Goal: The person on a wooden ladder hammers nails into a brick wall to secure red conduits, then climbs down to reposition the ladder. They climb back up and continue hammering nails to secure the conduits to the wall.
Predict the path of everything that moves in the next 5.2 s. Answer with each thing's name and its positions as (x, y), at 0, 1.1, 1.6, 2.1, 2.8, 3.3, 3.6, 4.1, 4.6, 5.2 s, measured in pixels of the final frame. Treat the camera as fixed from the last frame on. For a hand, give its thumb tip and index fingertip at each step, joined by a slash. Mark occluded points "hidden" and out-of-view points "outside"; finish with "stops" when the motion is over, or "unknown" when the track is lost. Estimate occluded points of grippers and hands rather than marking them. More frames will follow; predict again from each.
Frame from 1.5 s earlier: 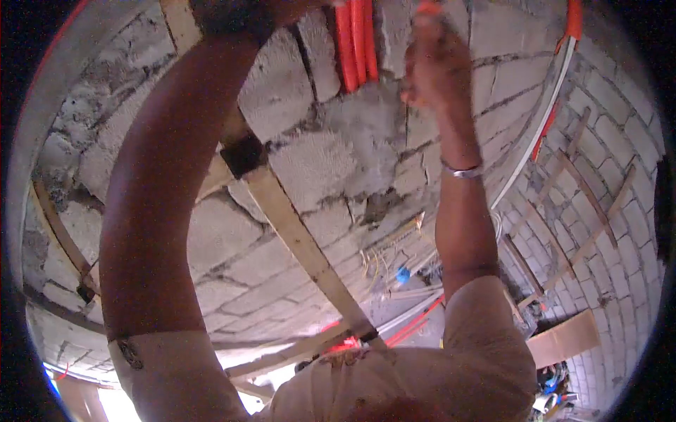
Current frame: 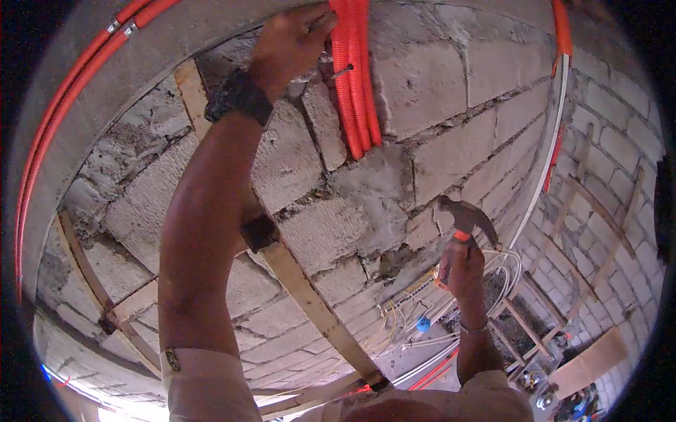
claw hammer with orange and black handle: (462, 234) (402, 300) (379, 318) (399, 297) (406, 248) (356, 126) (358, 115) (387, 104) (439, 150) (448, 199)
left hand: (331, 18)/(328, 8) (341, 37)/(335, 35) (335, 41)/(334, 45) (340, 76)/(337, 68) (338, 69)/(341, 49) (348, 67)/(352, 54) (346, 68)/(347, 50) (347, 66)/(356, 43) (331, 70)/(330, 54) (326, 33)/(325, 27)
right hand: (457, 240)/(449, 251) (399, 306)/(395, 318) (375, 327)/(370, 330) (398, 306)/(389, 309) (409, 261)/(402, 269) (365, 137)/(371, 115) (368, 126)/(372, 107) (375, 120)/(384, 105) (425, 169)/(425, 176) (455, 210)/(428, 207)

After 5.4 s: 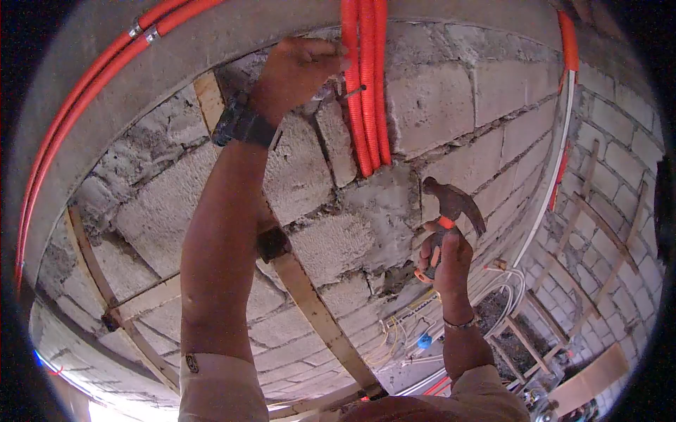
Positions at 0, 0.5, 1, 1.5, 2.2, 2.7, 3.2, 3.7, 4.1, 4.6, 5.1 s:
claw hammer with orange and black handle: (447, 222) (441, 227) (439, 219) (438, 184) (408, 53) (411, 61) (424, 101) (406, 105) (419, 99) (452, 274) (454, 206)
left hand: (343, 64)/(340, 55) (342, 70)/(340, 64) (355, 83)/(353, 76) (355, 82)/(359, 71) (353, 75)/(364, 61) (362, 80)/(370, 68) (361, 84)/(361, 76) (365, 86)/(364, 71) (363, 86)/(364, 73) (330, 45)/(331, 38) (346, 69)/(334, 70)
right hand: (454, 230)/(427, 228) (448, 234)/(422, 230) (446, 229)/(433, 248) (446, 196)/(422, 203) (403, 66)/(401, 80) (420, 66)/(403, 83) (419, 117)/(404, 130) (402, 128)/(405, 130) (423, 121)/(417, 132) (439, 287)/(414, 285) (436, 214)/(432, 219)

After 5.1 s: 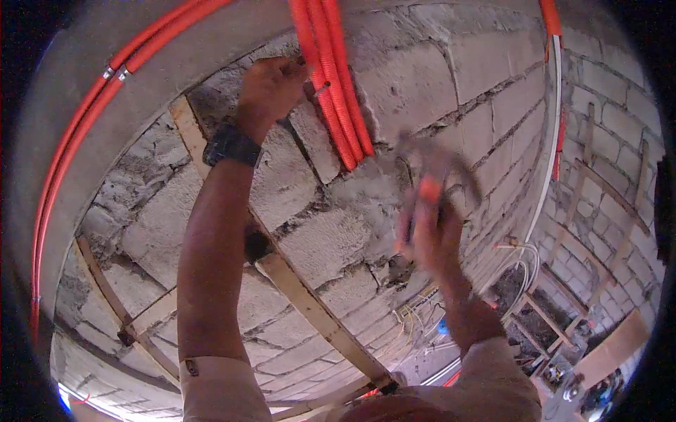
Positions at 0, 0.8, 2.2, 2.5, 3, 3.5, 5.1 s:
claw hammer with orange and black handle: (430, 188) (369, 89) (435, 170) (458, 236) (464, 269) (478, 277) (369, 132)
left hand: (306, 70)/(297, 73) (320, 80)/(309, 83) (308, 65)/(294, 62) (330, 53)/(329, 47) (422, 139)/(422, 128) (346, 102)/(346, 96) (334, 102)/(333, 87)
right hand: (410, 198)/(410, 204) (365, 102)/(376, 97) (426, 179)/(424, 188) (453, 244)/(452, 252) (459, 278)/(454, 287) (472, 285)/(468, 293) (375, 157)/(396, 139)

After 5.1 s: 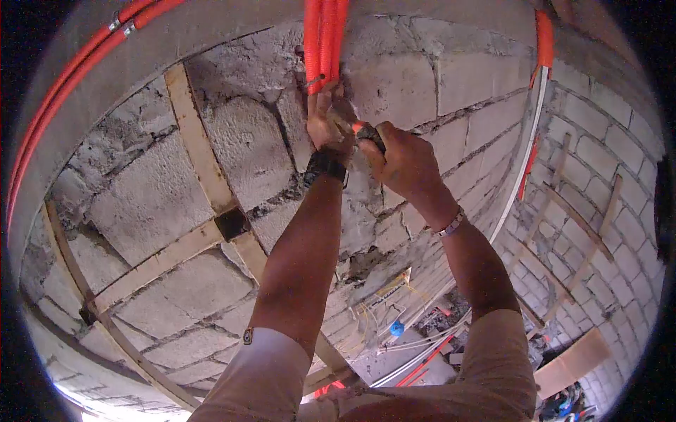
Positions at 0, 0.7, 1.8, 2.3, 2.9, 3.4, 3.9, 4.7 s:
claw hammer with orange and black handle: (356, 128) (353, 139) (357, 133) (352, 146) (365, 144) (449, 156) (391, 145) (350, 115)
left hand: (325, 95)/(326, 80) (343, 87)/(333, 80) (342, 88)/(333, 79) (328, 89)/(326, 76) (329, 91)/(331, 82) (345, 88)/(337, 83) stops
right hand: (359, 151)/(380, 137) (356, 158)/(379, 148) (354, 148)/(376, 130) (352, 158)/(374, 145) (359, 150)/(378, 135) (447, 168)/(442, 173) (388, 162)/(397, 152) (361, 136)/(381, 133)

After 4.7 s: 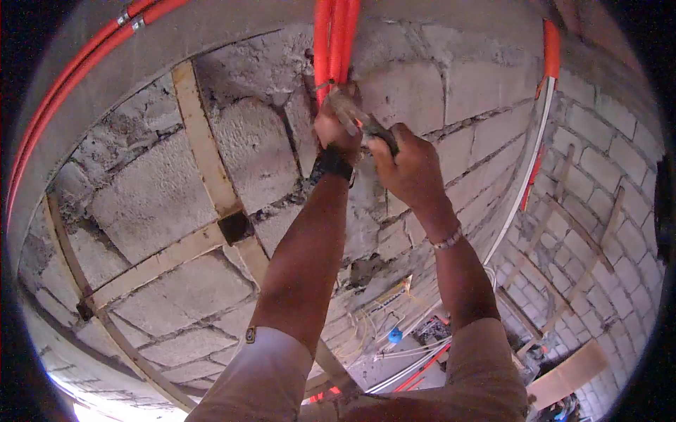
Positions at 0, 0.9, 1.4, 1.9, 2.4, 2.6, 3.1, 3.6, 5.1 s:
claw hammer with orange and black handle: (359, 121) (373, 123) (474, 240) (356, 341) (341, 347) (335, 345) (311, 354) (312, 345) (323, 341)
left hand: (351, 97)/(345, 86) (349, 96)/(347, 87) (355, 95)/(352, 96) (316, 88)/(312, 78) (327, 80)/(319, 67) (318, 65)/(321, 64) (91, 241)/(104, 187) (265, 268)/(265, 246) (344, 106)/(338, 103)
right hand: (370, 143)/(389, 140) (373, 142)/(395, 134) (461, 248)/(444, 254) (347, 352)/(341, 347) (321, 359)/(326, 349) (317, 358)/(328, 355) (311, 365)/(320, 358) (313, 368)/(321, 350) (315, 363)/(324, 350)

